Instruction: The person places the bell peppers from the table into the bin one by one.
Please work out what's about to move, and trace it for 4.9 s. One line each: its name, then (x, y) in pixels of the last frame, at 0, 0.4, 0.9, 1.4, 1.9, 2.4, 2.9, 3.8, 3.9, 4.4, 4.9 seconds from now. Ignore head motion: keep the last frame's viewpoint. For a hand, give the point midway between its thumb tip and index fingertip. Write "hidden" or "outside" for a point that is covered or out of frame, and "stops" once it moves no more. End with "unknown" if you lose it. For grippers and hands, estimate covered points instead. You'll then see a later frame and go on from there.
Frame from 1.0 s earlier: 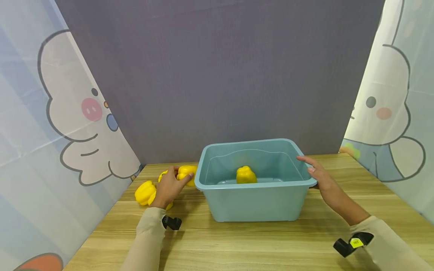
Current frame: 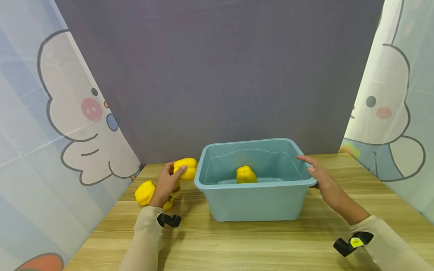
yellow bell pepper: (186, 168) (184, 166) (183, 164) (182, 161) (183, 160) (185, 158) (188, 157) (194, 156) (194, 156) (197, 156) (205, 154)
left hand: (179, 166) (177, 163) (176, 161) (173, 159) (176, 158) (178, 155) (181, 155) (186, 155) (186, 156) (191, 153) (201, 150)

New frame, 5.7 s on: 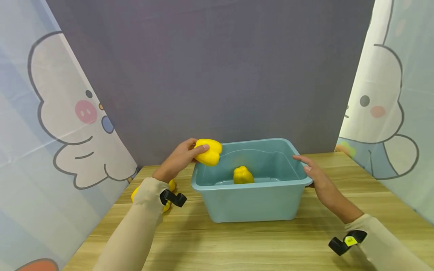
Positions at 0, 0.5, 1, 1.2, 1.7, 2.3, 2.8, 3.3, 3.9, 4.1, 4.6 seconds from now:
yellow bell pepper: (208, 152) (213, 149) (222, 143) (226, 142) (234, 142) (239, 145) (243, 147) (248, 150) (247, 152) (248, 152) (260, 167)
left hand: (205, 147) (209, 144) (219, 139) (224, 137) (232, 137) (239, 140) (242, 141) (249, 144) (249, 146) (248, 146) (244, 141)

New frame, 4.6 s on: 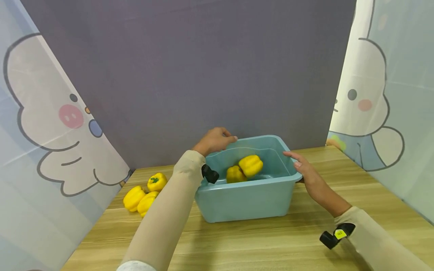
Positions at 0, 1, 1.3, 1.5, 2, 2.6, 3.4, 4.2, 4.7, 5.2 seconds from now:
left hand: (234, 139) (225, 135) (221, 139) (217, 141) (205, 143) (185, 146) (174, 164) (166, 181) (165, 187) (161, 194)

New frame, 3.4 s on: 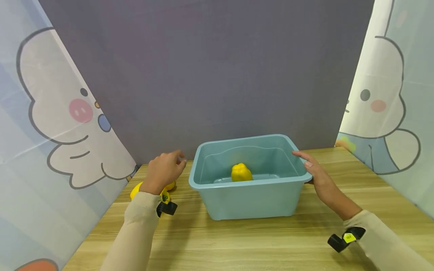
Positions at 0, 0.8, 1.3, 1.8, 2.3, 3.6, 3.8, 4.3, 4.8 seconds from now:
left hand: (182, 161) (173, 177) (172, 184) (167, 190) (163, 194) (162, 198) stops

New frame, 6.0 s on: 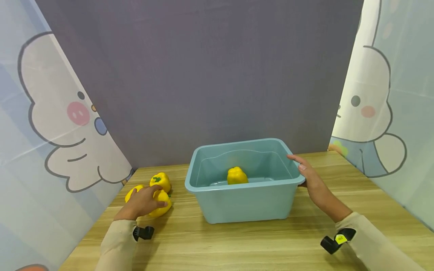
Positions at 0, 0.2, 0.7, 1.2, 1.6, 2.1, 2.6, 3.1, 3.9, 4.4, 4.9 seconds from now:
yellow bell pepper: (159, 204) (160, 204) (162, 204) (165, 203) (169, 197) (172, 195) (176, 195) (177, 189) (178, 181) (176, 173) (175, 162)
left hand: (160, 200) (160, 200) (165, 199) (167, 198) (168, 192) (170, 191) (174, 191) (174, 188) (176, 179) (170, 170) (166, 159)

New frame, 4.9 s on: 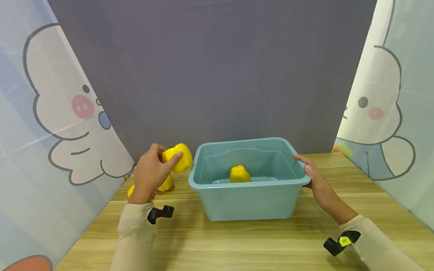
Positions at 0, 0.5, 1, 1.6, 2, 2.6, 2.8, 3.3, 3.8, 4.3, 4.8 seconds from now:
yellow bell pepper: (178, 158) (185, 154) (188, 155) (195, 154) (198, 153) (202, 153) (204, 152) (206, 151) (210, 146) (216, 142) (226, 140)
left hand: (169, 155) (174, 152) (177, 153) (184, 152) (187, 150) (195, 147) (197, 147) (200, 145) (205, 139) (210, 136) (222, 134)

